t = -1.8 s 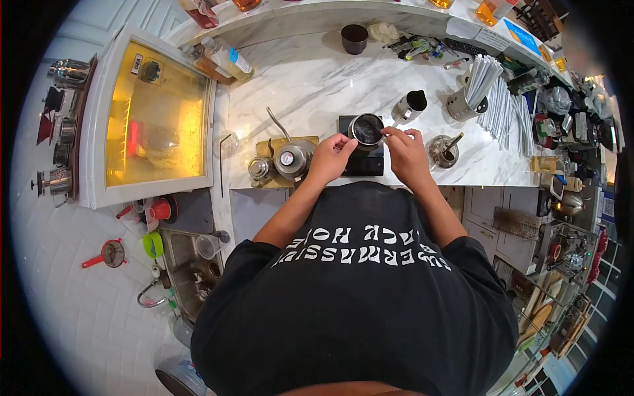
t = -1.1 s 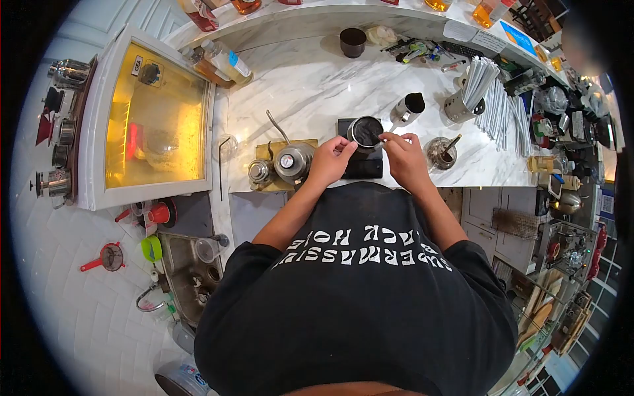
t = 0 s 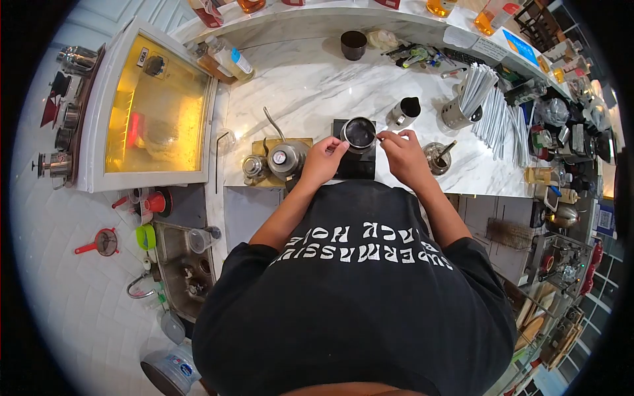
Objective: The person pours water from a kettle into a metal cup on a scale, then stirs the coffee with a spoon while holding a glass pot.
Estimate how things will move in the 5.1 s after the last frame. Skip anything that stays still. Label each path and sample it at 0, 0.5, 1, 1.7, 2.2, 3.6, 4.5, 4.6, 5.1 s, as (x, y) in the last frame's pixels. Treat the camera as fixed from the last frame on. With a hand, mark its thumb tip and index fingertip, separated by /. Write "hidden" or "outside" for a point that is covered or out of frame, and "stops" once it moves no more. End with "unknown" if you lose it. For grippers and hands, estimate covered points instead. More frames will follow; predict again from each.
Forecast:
right hand: (389, 147)/(384, 145) (390, 147)/(385, 145) (388, 145)/(382, 143) (393, 142)/(389, 141) (393, 144)/(388, 142) (388, 143)/(383, 141) (389, 140)/(382, 137) (389, 138)/(382, 133) (391, 136)/(386, 131)

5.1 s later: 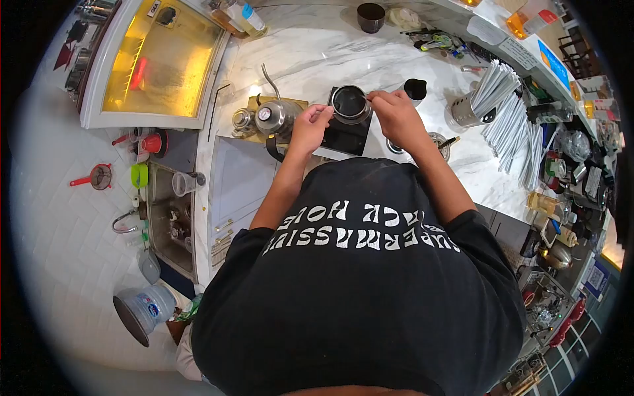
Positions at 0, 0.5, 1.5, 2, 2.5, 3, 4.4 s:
metal spoon: (365, 97) (365, 99) (364, 100) (366, 95) (378, 93) (433, 92) hidden
left hand: (331, 108)/(333, 110) (331, 107)/(332, 112) (331, 111)/(332, 115) (329, 118)/(326, 111) (321, 118)/(319, 108) (332, 106)/(338, 99) (298, 126)/(310, 119)
right hand: (380, 111)/(374, 105) (379, 111)/(375, 106) (377, 113)/(373, 108) (377, 108)/(374, 101) (400, 101)/(399, 103) (450, 101)/(448, 105) (401, 123)/(409, 118)

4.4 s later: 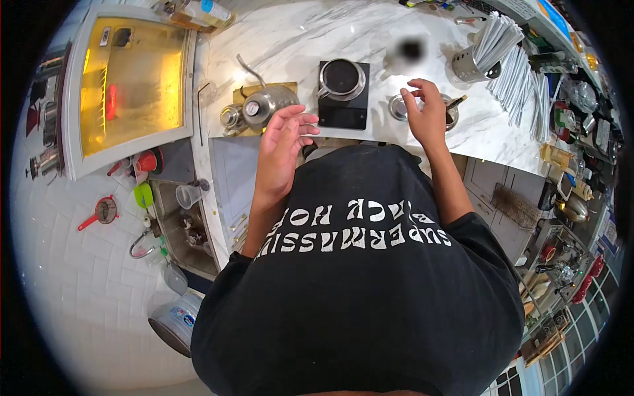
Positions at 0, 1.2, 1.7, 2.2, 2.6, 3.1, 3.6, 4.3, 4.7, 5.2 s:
large steel gooseneck kettle: (267, 107) (264, 113) (276, 133) (317, 174) (397, 169) (413, 160) (416, 152) (426, 152) (421, 144) (426, 153)
left hand: (290, 121)/(302, 109) (196, 173)/(204, 163) (200, 171)/(209, 162) (228, 158)/(238, 149) (286, 124)/(291, 115) (322, 103)/(318, 93) (322, 95)/(322, 90) stops
right hand: (403, 92)/(411, 84) (266, 135)/(272, 147) (286, 159)/(290, 170) (345, 211)/(349, 221) (424, 203)/(424, 213) (434, 182)/(438, 193) (434, 173)/(442, 187) (441, 172)/(452, 183) (440, 167)/(450, 177) (444, 171)/(453, 186)

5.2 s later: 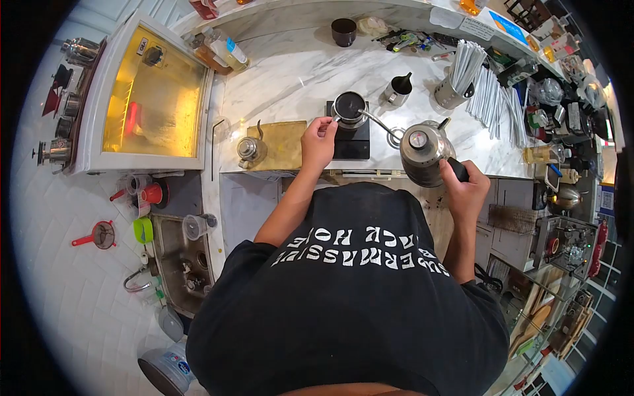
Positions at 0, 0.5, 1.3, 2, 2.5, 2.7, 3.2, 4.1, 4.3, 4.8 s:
large steel gooseneck kettle: (427, 153) (428, 147) (427, 150) (424, 148) (417, 149) (419, 148) (392, 166) (280, 158) (276, 149) (274, 147)
right hand: (445, 161)/(455, 174) (446, 157)/(454, 169) (444, 158)/(453, 172) (437, 157)/(447, 167) (431, 160)/(444, 166) (437, 158)/(446, 171) (428, 182)/(431, 198) (300, 168)/(301, 182) (292, 157)/(293, 170) (282, 158)/(285, 169)

